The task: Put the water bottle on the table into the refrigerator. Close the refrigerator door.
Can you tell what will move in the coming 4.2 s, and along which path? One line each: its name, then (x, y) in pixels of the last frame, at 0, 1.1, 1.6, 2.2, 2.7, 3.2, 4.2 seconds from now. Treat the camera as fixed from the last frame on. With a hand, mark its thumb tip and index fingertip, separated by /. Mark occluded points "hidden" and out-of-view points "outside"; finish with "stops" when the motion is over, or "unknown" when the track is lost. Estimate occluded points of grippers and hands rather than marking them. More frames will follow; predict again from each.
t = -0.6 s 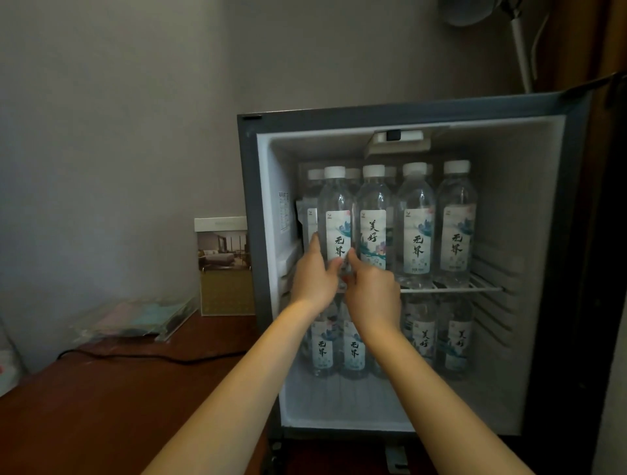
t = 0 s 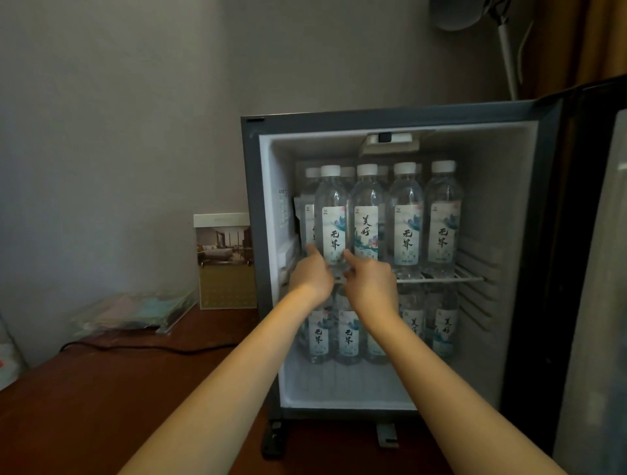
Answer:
gray mini refrigerator door: (598, 289) (598, 289) outside outside hidden (492, 474) (412, 286)
left hand: (323, 262)/(307, 237) outside outside unknown

